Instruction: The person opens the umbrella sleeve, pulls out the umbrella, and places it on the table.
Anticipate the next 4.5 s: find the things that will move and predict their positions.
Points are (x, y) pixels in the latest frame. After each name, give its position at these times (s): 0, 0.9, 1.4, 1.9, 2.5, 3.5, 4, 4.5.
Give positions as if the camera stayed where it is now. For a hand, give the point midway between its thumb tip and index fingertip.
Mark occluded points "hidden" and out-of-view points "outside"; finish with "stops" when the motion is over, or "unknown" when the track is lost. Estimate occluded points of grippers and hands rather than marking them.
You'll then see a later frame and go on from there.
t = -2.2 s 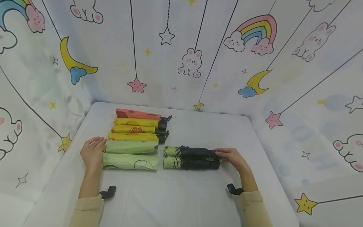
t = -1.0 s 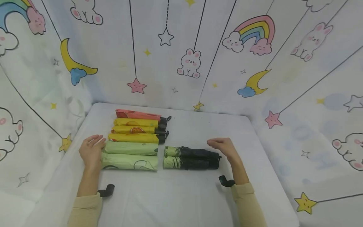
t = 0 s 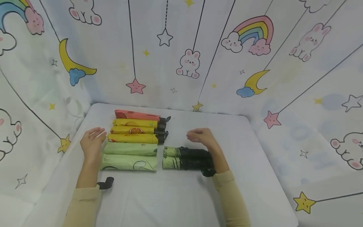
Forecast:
right hand: (189, 134) (174, 134) (169, 136) (166, 139) (162, 139) stops

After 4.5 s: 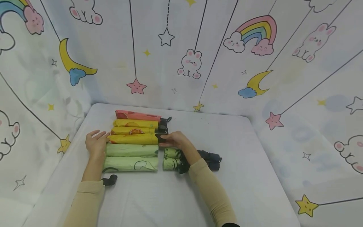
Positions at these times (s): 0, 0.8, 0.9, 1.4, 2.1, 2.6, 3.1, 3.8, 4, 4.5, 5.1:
yellow and black folded umbrella: (138, 139) (139, 139) (139, 138) (141, 139) (143, 138) (144, 138) (146, 138) (148, 139) (149, 139) (150, 139) (152, 139)
right hand: (161, 138) (162, 139) (162, 139) (163, 138) (166, 138) (167, 138) (169, 138) (170, 138) (171, 139) (173, 139) (175, 139)

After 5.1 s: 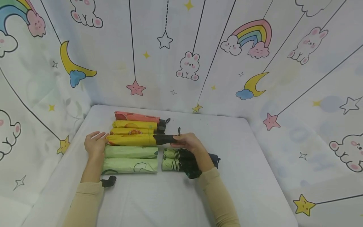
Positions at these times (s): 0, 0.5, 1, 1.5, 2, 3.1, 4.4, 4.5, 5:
yellow and black folded umbrella: (151, 139) (153, 139) (155, 139) (157, 139) (158, 139) (163, 139) (166, 139) (167, 139) (171, 139)
right hand: (174, 139) (176, 140) (177, 140) (180, 139) (181, 139) (185, 139) (189, 140) (189, 140) (193, 140)

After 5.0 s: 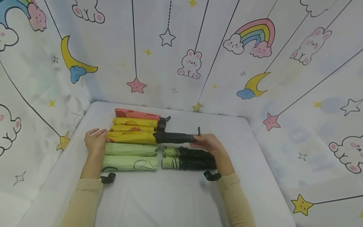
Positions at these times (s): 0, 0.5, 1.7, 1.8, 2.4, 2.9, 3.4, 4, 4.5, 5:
yellow and black folded umbrella: (171, 137) (175, 138) (178, 138) (178, 138) (181, 138) (184, 138) (189, 139) (191, 141) stops
right hand: (193, 139) (197, 139) (200, 140) (201, 140) (204, 140) (207, 140) (212, 142) (213, 143) stops

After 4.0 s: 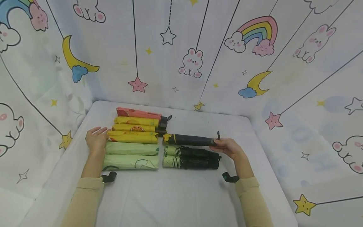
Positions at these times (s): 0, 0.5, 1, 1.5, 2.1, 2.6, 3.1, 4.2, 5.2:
left hand: (104, 131) (103, 131) (104, 129) (107, 129) (108, 126) (108, 123) (109, 124) (110, 126) (109, 128)
right hand: (214, 143) (214, 144) (213, 144) (214, 138) (201, 126) (185, 125) (173, 128) (164, 133) (163, 129)

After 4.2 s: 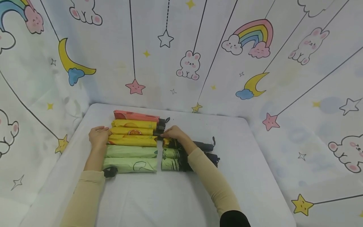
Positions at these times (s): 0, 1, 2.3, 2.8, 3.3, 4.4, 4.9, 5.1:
second yellow and black folded umbrella: (138, 132) (137, 132) (136, 131) (138, 130) (140, 130) (147, 129) (149, 129) (150, 128)
right hand: (162, 135) (161, 131) (161, 130) (163, 130) (166, 129) (172, 127) (174, 127) (175, 127)

